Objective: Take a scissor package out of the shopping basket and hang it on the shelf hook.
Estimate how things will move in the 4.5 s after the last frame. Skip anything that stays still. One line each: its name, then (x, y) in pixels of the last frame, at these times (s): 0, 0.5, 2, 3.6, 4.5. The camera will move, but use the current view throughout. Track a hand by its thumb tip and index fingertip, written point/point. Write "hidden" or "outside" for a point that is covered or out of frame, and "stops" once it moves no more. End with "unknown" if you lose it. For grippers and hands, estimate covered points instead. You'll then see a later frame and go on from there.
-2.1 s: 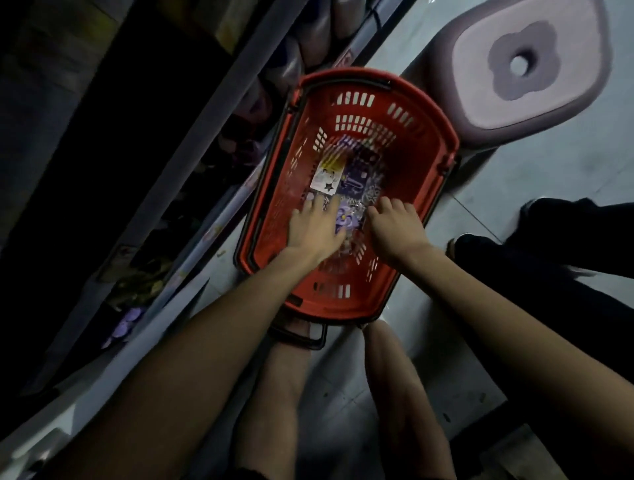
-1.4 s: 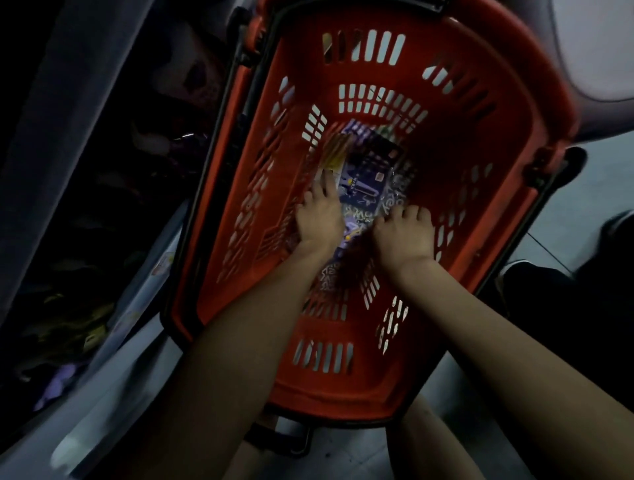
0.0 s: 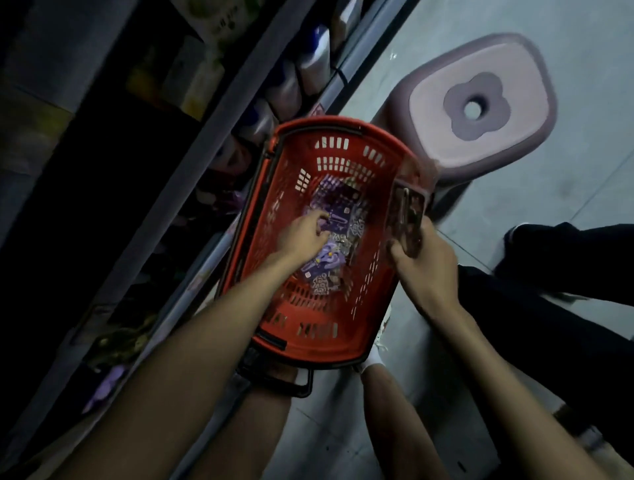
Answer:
pink scissors package: (408, 216) (396, 212) hidden hidden hidden
left hand: (327, 231)/(325, 215) (334, 235)/(337, 196) unknown

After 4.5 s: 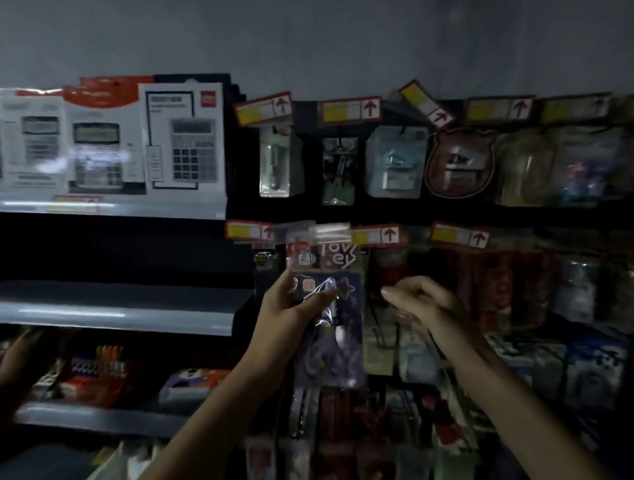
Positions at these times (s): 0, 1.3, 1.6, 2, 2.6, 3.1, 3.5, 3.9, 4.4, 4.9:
pink scissors package: (436, 361) (394, 220) (401, 214) (385, 201) (378, 196) (379, 196) (379, 197) (405, 233) (395, 240) (398, 230)
purple scissors package: (328, 322) (355, 199) (360, 192) (346, 175) (342, 172) (341, 173) (337, 170) (335, 169) stops
red and yellow price tag flap: (350, 110) (350, 110) (351, 107) (348, 89) (349, 88) (350, 110) stops
left hand: (332, 293)/(326, 277) (328, 145)/(326, 136) (319, 124)/(327, 125) (314, 123)/(329, 93) (323, 140)/(329, 94) (335, 179)/(326, 157) (335, 184)/(322, 154) (332, 185)/(317, 154) (335, 181)/(321, 157) (344, 193)/(333, 177)
right hand: (384, 288)/(387, 298) (362, 151)/(363, 157) (361, 145)/(360, 152) (353, 134)/(352, 141) (350, 133)/(353, 140) (353, 141)/(354, 142) (347, 142)/(354, 144) (346, 178)/(356, 180) (339, 191)/(350, 176) (345, 184)/(352, 189)

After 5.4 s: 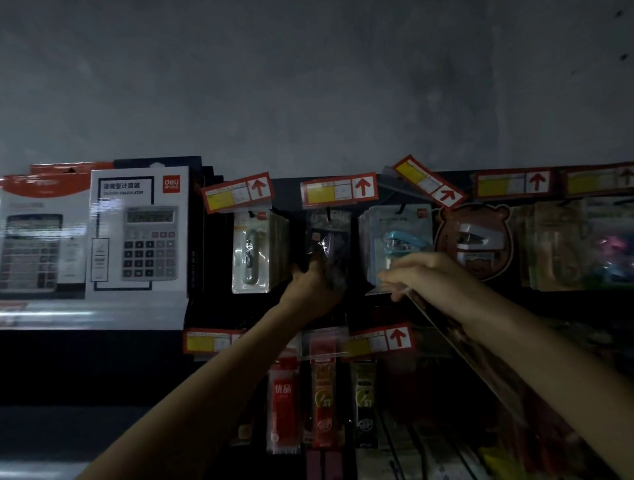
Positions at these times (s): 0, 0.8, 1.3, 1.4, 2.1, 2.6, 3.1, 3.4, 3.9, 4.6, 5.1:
pink scissors package: (466, 351) (479, 342) (492, 352) (495, 352) (448, 348) (425, 345) (380, 327) (356, 326) (337, 299) (373, 291) (343, 262)
purple scissors package: (327, 251) (331, 245) (330, 247) (330, 247) (330, 251) (330, 250) (314, 248) (314, 248) (314, 248) (314, 248) hidden
red and yellow price tag flap: (340, 190) (340, 190) (340, 190) (340, 190) (340, 190) (340, 190) (340, 190) (340, 190) (340, 190) (341, 185) (338, 166)
left hand: (347, 287)/(326, 253) (371, 292)/(355, 262) (370, 280)/(347, 242) (369, 281)/(346, 244) (358, 300)/(353, 293) (356, 298)/(347, 290) (316, 256)/(333, 263) (341, 311)/(344, 308) (323, 286)/(325, 294) (307, 196)/(312, 205) (305, 186)/(315, 166)
right hand: (377, 272)/(381, 280) (381, 269)/(386, 269) (394, 263)/(399, 280) (399, 258)/(408, 288) (419, 259)/(409, 280) (411, 264)/(403, 280) (387, 251)/(380, 265) (364, 243)/(355, 254) (341, 291)/(340, 300) (373, 281)/(370, 287) (344, 249)/(341, 259)

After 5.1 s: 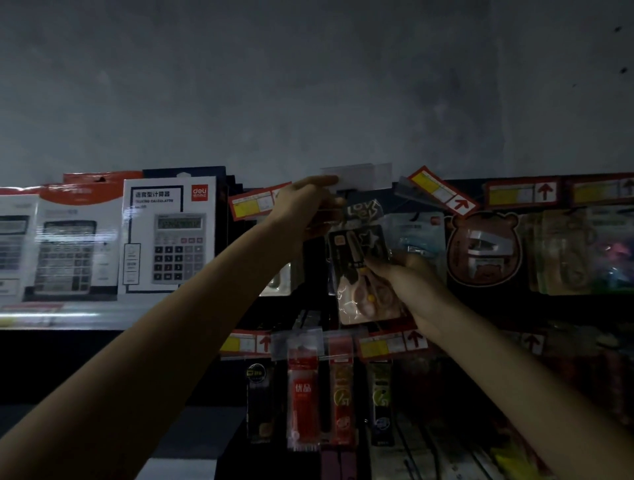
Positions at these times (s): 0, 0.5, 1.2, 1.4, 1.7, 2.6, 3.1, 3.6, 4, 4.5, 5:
pink scissors package: (363, 267) (355, 261) (354, 268) (353, 266) (350, 266) (345, 252) (346, 250) (343, 245) (341, 247) (344, 246) (345, 254)
red and yellow price tag flap: (358, 177) (356, 178) (357, 199) stops
left hand: (328, 196)/(337, 177) (324, 210)/(332, 179) (340, 279)/(328, 253) (351, 289)/(336, 245) (359, 296)/(347, 255) unknown
right hand: (364, 255)/(360, 264) (358, 250)/(351, 258) (354, 258)/(352, 264) (358, 268)/(352, 267) (358, 282)/(367, 251) (352, 294)/(350, 270) (390, 306)/(378, 286) (412, 310)/(402, 295) (413, 312)/(405, 299) (409, 301)/(399, 290) (393, 301)/(384, 287)

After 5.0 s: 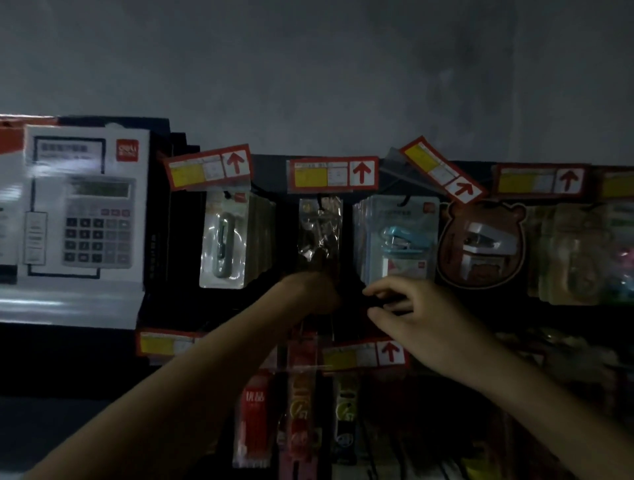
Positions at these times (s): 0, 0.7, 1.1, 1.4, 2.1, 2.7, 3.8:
left hand: (333, 293)/(331, 277) (341, 298)/(340, 268) (302, 358)/(298, 287) outside/(185, 382) unknown
right hand: (368, 306)/(359, 286) (360, 317)/(356, 294) (316, 357)/(329, 299) outside/(281, 366) unknown

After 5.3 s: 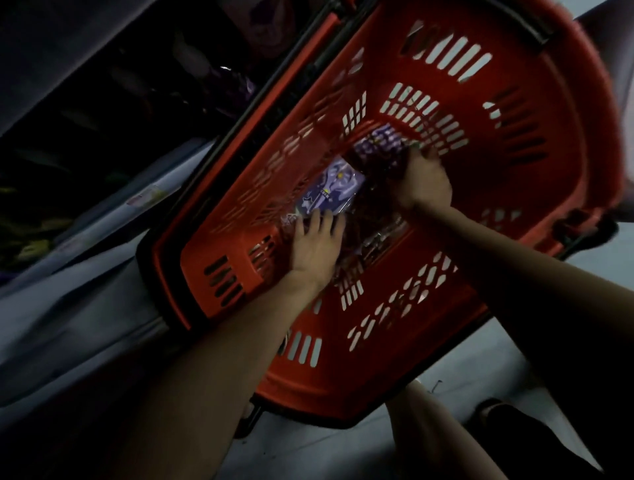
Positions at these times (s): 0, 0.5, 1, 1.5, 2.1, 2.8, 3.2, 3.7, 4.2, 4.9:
purple scissors package: hidden (342, 232) (316, 250) (321, 286) (325, 217) hidden hidden hidden hidden hidden
purple scissors package: (381, 153) (382, 158) (386, 171) (450, 273) outside hidden hidden hidden hidden hidden
left hand: (325, 261)/(335, 213) (330, 256)/(326, 230) (326, 253)/(314, 250) (329, 250)/(319, 238) (314, 246)/(281, 193) unknown
right hand: (389, 177)/(409, 154) (400, 168)/(444, 157) (396, 191)/(394, 188) (481, 386)/(479, 280) unknown

